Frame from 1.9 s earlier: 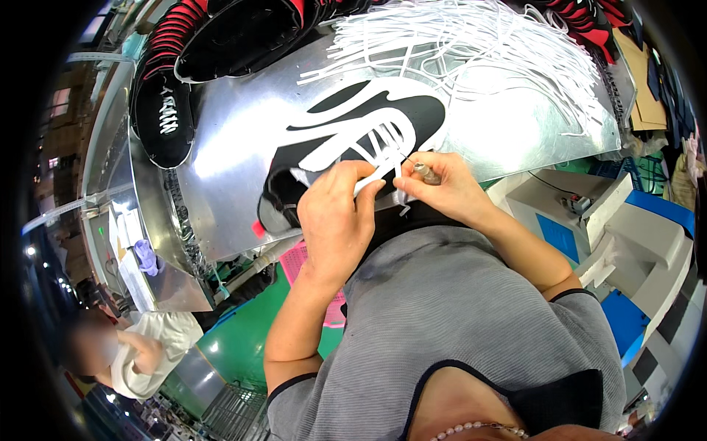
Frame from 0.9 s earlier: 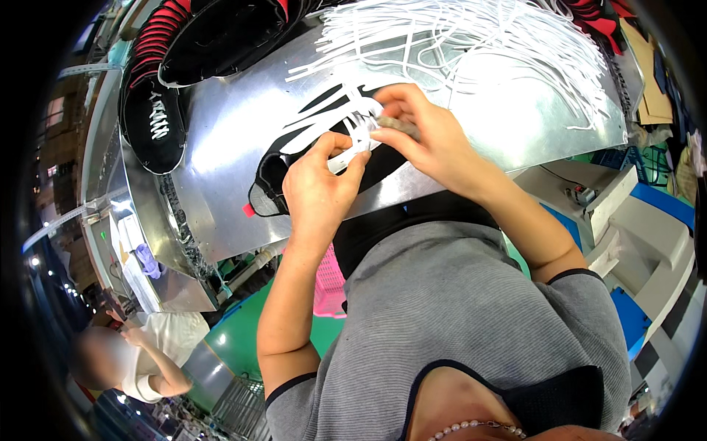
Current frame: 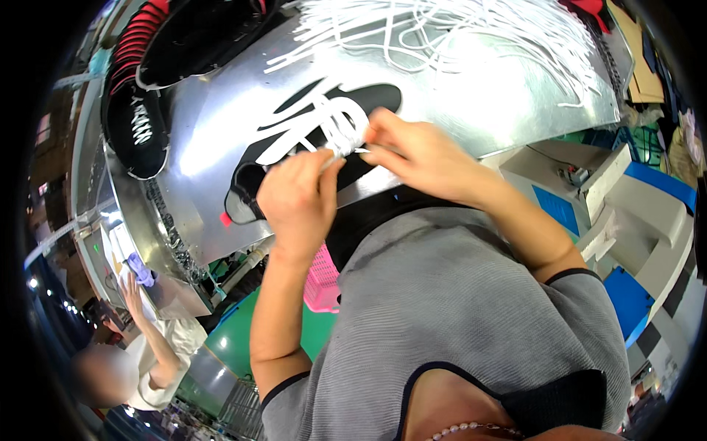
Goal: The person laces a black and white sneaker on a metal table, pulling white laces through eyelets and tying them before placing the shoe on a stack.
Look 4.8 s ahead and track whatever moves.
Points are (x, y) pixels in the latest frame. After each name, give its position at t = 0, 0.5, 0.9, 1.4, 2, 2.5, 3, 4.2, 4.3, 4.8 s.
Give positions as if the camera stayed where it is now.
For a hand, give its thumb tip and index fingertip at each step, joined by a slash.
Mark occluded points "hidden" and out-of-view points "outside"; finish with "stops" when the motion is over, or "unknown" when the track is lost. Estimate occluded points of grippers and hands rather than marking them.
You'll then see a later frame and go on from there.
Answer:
black and white sneaker upper: (315, 143) (289, 152) (289, 162) (320, 149) (304, 165) (309, 160) (314, 163) (309, 138) (310, 142) (307, 143)
lacing hook tool: (378, 150) (319, 154) (337, 142) (334, 130) (331, 116) (349, 131) (339, 134) (372, 176) (402, 165) (353, 138)
white shoelace: (342, 132) (337, 170) (339, 169) (337, 157) (337, 152) (343, 155) (349, 160) (330, 137) (330, 139) (325, 128)
left hand: (336, 161)/(327, 156) (321, 182)/(321, 178) (329, 175)/(327, 173) (348, 179)/(337, 175) (322, 143)/(287, 130) (328, 146)/(292, 131) (319, 158)/(292, 132) (295, 137)/(280, 118) (307, 170)/(274, 140) (323, 177)/(307, 167)
right hand: (369, 157)/(374, 137) (340, 159)/(323, 149) (348, 152)/(342, 142) unknown

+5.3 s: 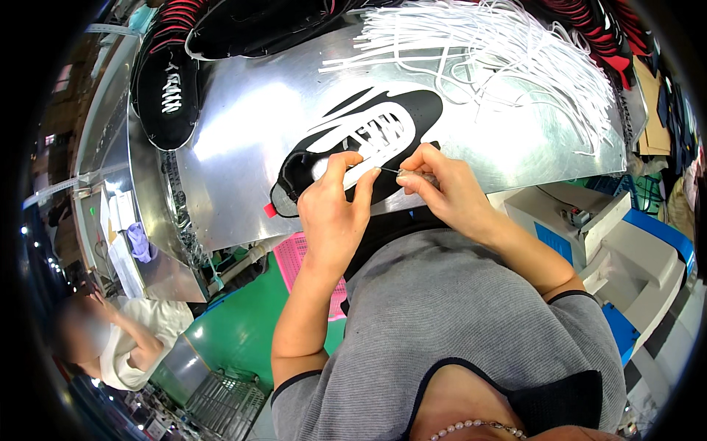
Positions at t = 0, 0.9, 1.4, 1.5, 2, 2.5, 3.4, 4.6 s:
black and white sneaker upper: (356, 146) (372, 159) (340, 180) (314, 192) (164, 120) (168, 112) stops
black and white sneaker upper: (256, 24) (256, 24) (256, 24) (256, 24) (256, 24) (260, 17) (284, 156) (307, 166)
lacing hook tool: (413, 174) (428, 104) (406, 134) (388, 136) (428, 26) (343, 146) (369, 123) (385, 144)
white shoelace: (379, 135) (167, 109) stops
white shoelace: hidden hidden hidden hidden hidden (401, 82) (394, 212) (387, 212)
left hand: (373, 171)/(357, 160) (376, 202)/(362, 196) (324, 231)/(319, 210) (283, 237)/(292, 198) (203, 73)/(178, 72) (208, 51)/(195, 46) (282, 151)/(268, 153) (339, 147)/(346, 139)
right hand: (401, 179)/(412, 174) (414, 109)/(417, 97) (387, 143)/(386, 128) (370, 148)/(366, 139) (412, 29)/(420, 26) (322, 184)/(315, 175) (352, 135)/(349, 134) (369, 153)/(377, 135)

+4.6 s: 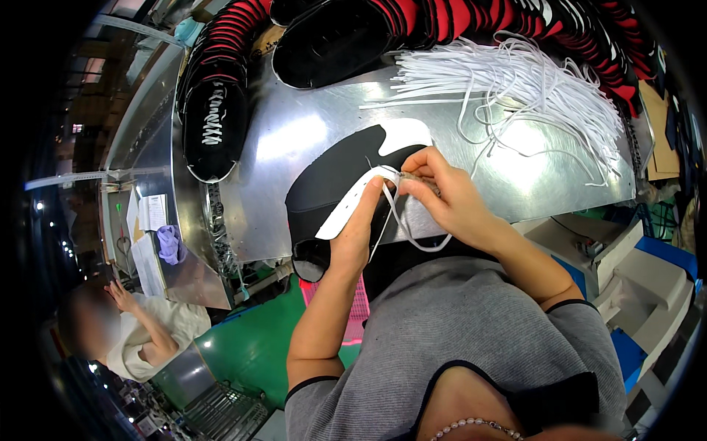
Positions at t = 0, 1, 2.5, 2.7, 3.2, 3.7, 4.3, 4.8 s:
black and white sneaker upper: (348, 193) (339, 179) (357, 184) (356, 179) (368, 180) (371, 179) (363, 196) (350, 189)
lacing hook tool: (415, 179) (428, 125) (432, 171) (420, 138) (436, 168) (411, 184) (496, 123) (441, 154)
white shoelace: (414, 237) (416, 241) (402, 194) (402, 180) (406, 177) (392, 146) (417, 224) (396, 230)
left hand: (376, 179)/(382, 172) (350, 174)/(351, 176) (365, 207)/(360, 191) (372, 195)/(365, 181) (390, 174)/(377, 184) (390, 189)/(384, 180) (376, 225)/(389, 210) (373, 191)/(374, 185)
right hand: (402, 186)/(409, 171) (402, 152)/(402, 126) (414, 185)/(410, 182) (396, 150)/(393, 147) (415, 167)/(418, 160) (415, 190)/(421, 181) (466, 141)/(469, 125) (409, 172)/(421, 142)

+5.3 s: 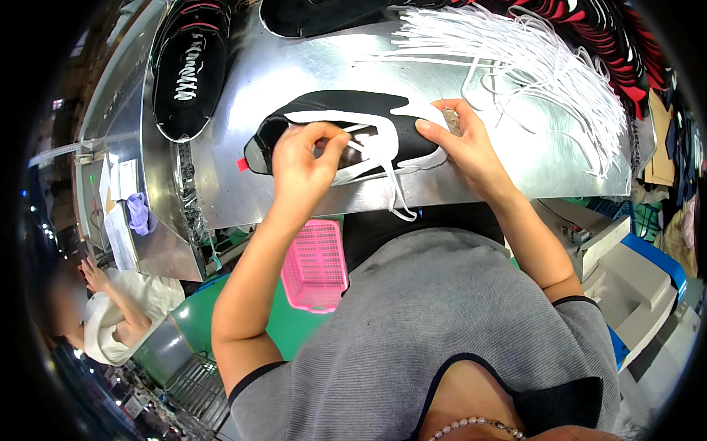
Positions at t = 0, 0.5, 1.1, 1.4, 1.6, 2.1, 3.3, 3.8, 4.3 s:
black and white sneaker upper: (348, 137) (354, 148) (343, 146) (340, 151) (352, 153) (365, 155) (380, 133) stops
lacing hook tool: (452, 121) (464, 119) (432, 137) (419, 132) (409, 131) (409, 147) (396, 100) (422, 86) (418, 166)
white shoelace: (389, 182) (280, 177) (431, 178) (394, 171) (393, 170) (406, 190) (403, 162) (398, 150) (404, 151)
left hand: (345, 139)/(342, 139) (170, 245)/(170, 244) (388, 141)/(384, 131) (346, 143)/(346, 157) (365, 130)/(369, 151) (376, 147)/(370, 137) (370, 158)/(363, 162) (378, 176)/(372, 171) (382, 158)/(367, 149)
right hand: (418, 124)/(429, 108) (438, 117)/(446, 108) (400, 149)/(393, 128) (387, 143)/(383, 131) (384, 144)/(386, 118) (400, 154)/(407, 141) (399, 108)/(400, 97) (417, 92)/(415, 80) (418, 169)/(420, 163)

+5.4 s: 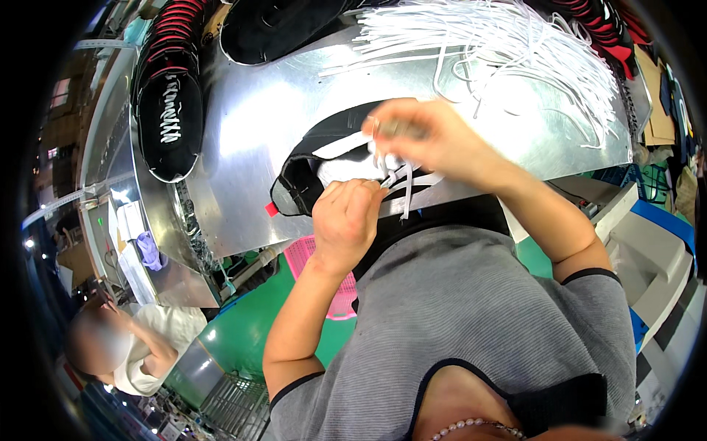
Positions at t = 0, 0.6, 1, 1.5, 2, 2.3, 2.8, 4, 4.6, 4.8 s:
black and white sneaker upper: (351, 160) (346, 172) (351, 168) (352, 158) (362, 145) (370, 127) (355, 133) (361, 136) (363, 140) (365, 144)
lacing hook tool: (400, 129) (381, 133) (388, 152) (407, 142) (445, 119) (439, 172) (428, 115) (441, 141) (430, 160) (438, 169)
white shoelace: (395, 174) (386, 181) (389, 179) (387, 167) (389, 144) (405, 144) (392, 120) (405, 123) (399, 125) (397, 144)
left hand: (381, 191)/(375, 189) (360, 163)/(329, 148) (355, 166)/(330, 149) (352, 162)/(327, 139) (376, 182)/(356, 154) (391, 163)/(383, 147) (383, 160)/(372, 144) (393, 154)/(379, 143) (400, 162)/(386, 153) (390, 171)/(382, 167)
right hand: (381, 136)/(369, 119) (366, 147)/(363, 138) (386, 159)/(388, 146) (404, 151)/(409, 136) (428, 126)/(428, 130) (412, 194)/(417, 196) (407, 123)/(405, 113) (422, 148)/(428, 123) (419, 156)/(427, 141) (433, 168)/(439, 149)

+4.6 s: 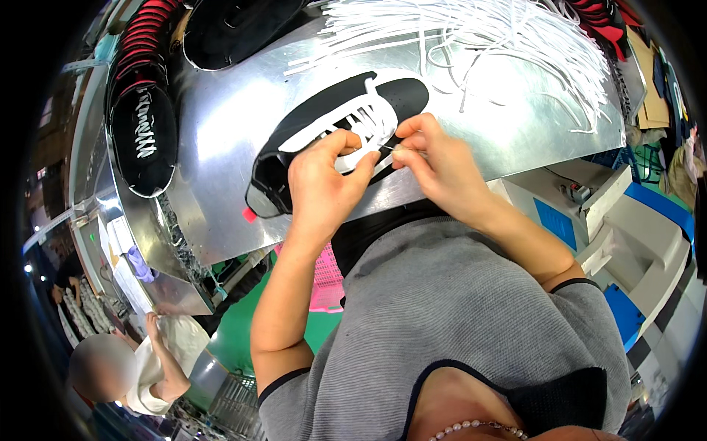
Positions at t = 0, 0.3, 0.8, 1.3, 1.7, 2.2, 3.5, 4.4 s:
black and white sneaker upper: (334, 138) (335, 142) (319, 160) (344, 152) (335, 165) (328, 160) (336, 163) (339, 140)
lacing hook tool: (407, 153) (415, 162) (351, 147) (361, 126) (371, 107) (369, 107) (384, 108) (388, 256)
white shoelace: (370, 119) (369, 139) (359, 175) (369, 161) (358, 152) (358, 151) (367, 149) (347, 162)
left hand: (374, 157)/(359, 149) (365, 167)/(355, 165) (350, 180)/(352, 178) (368, 182)/(357, 163) (317, 140)/(308, 120) (338, 139)/(319, 132) (338, 154)/(311, 135) (316, 123)/(307, 112)
right hand: (395, 150)/(402, 133) (410, 162)/(415, 141) (366, 156)/(354, 142) unknown

